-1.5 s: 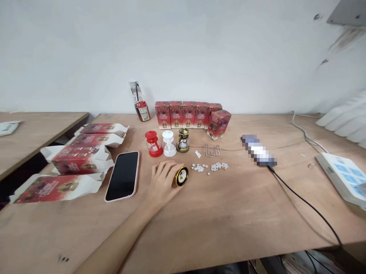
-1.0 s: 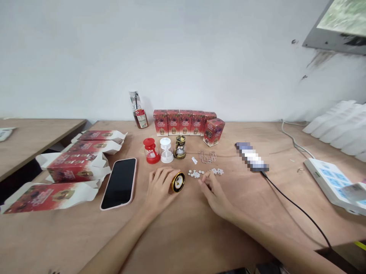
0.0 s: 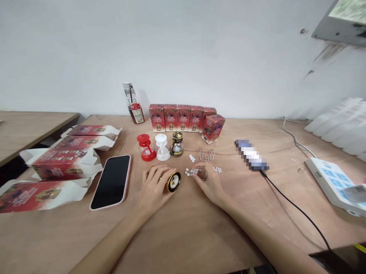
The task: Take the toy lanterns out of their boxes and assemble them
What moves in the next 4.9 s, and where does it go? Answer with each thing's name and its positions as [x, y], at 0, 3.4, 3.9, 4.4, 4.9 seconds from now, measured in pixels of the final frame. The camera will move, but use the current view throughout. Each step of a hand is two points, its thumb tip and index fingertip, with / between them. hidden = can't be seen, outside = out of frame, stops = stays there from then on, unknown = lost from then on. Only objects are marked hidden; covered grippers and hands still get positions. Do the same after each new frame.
gold toy lantern: [172, 181] [146, 168] stops
right hand: [195, 173]/[195, 169] [202, 192]/[197, 191] [209, 176]/[206, 173] [210, 170]/[208, 167] [212, 171]/[206, 166]

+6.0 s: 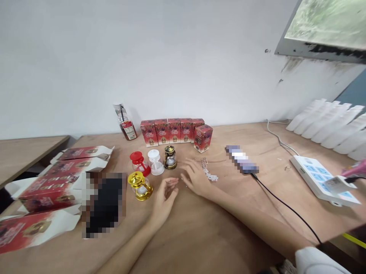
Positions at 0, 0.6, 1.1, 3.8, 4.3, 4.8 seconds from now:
gold toy lantern: [140, 186] [140, 186] [140, 186] [134, 181] [136, 173] [136, 173]
red lantern box: [203, 138] [205, 143] [182, 197] hidden [171, 209] [155, 176]
gold toy lantern: hidden hidden hidden hidden [166, 214] [160, 172]
left hand: [178, 187]/[176, 182] [177, 187]/[175, 183] [180, 211]/[172, 191] unknown
right hand: [184, 171]/[180, 165] [203, 147]/[202, 130] [201, 188]/[194, 172] [135, 192]/[138, 174] unknown

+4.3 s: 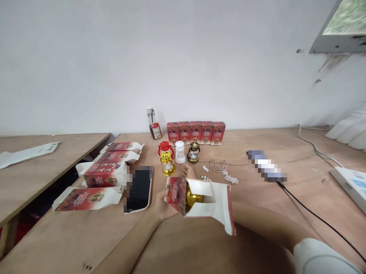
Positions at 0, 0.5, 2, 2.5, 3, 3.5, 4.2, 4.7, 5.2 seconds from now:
red lantern box: [193, 199] [179, 169] [181, 170] [197, 179] [207, 179] [206, 182] [207, 187] [204, 199] [202, 205]
gold toy lantern: [193, 198] [187, 163] [245, 161] [242, 161] stops
left hand: [169, 191]/[184, 195] [167, 176]/[178, 173] [173, 179]/[174, 175] [188, 191]/[193, 193] [185, 185]/[197, 186] [186, 195]/[197, 191] [206, 215]/[200, 192] unknown

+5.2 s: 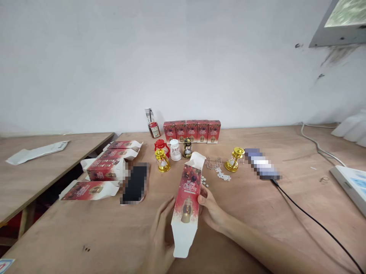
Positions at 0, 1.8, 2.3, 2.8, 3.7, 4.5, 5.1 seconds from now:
red lantern box: [188, 199] hidden hidden [79, 210] stops
gold toy lantern: [234, 159] [234, 159] [234, 159] [219, 168] [180, 182] [180, 184] [177, 182]
wire lantern handle: hidden hidden hidden hidden [199, 183] [185, 193] [182, 192]
right hand: [198, 200]/[191, 185] [190, 201]/[186, 195] [225, 159]/[246, 149] [210, 174]/[232, 163] [192, 189]/[196, 179] [188, 204]/[190, 200] [186, 202]/[192, 204]

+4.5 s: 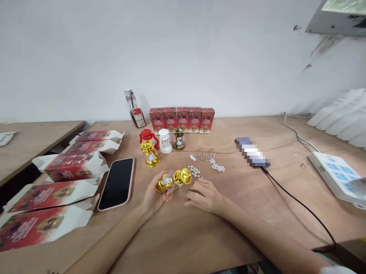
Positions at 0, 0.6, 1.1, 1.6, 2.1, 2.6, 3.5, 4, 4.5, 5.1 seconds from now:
gold toy lantern: [173, 180] [170, 179] [173, 178] [176, 181] [173, 175] [163, 170] [160, 167] [164, 185] [171, 189] [168, 184]
wire lantern handle: [179, 190] [175, 189] [191, 185] [197, 184] [200, 189] [203, 154] hidden hidden hidden hidden
left hand: [167, 172]/[170, 177] [165, 170]/[168, 174] [163, 169]/[165, 169] [173, 177]/[171, 182] [166, 169]/[168, 175] [157, 166]/[163, 169] [148, 168]/[151, 166] [173, 186]/[171, 172] [178, 192]/[180, 179] [174, 187]/[175, 173]
right hand: [184, 203]/[186, 198] [181, 200]/[188, 202] [201, 188]/[196, 192] [199, 168]/[200, 174] [204, 166]/[205, 174] [204, 155]/[203, 156] [212, 162]/[209, 164] [185, 195]/[183, 190] [182, 188]/[181, 190] [196, 156]/[197, 158]

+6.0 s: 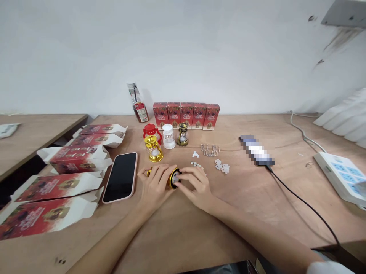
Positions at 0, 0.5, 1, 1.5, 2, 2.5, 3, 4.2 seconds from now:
gold toy lantern: [171, 177] [172, 178] [172, 177] [169, 175] [173, 180] [177, 183] [178, 184] [167, 173]
left hand: [176, 180]/[178, 167] [173, 177]/[177, 168] [175, 176]/[175, 167] [173, 174]/[171, 164] [180, 181]/[178, 170] [180, 183]/[182, 172] [182, 184]/[183, 174] [177, 173]/[185, 167]
right hand: [177, 182]/[176, 180] [181, 181]/[177, 182] [182, 181]/[181, 185] [217, 162]/[216, 165] [187, 177]/[188, 177] [186, 183]/[183, 185] [189, 184]/[186, 188] [189, 177]/[184, 167]

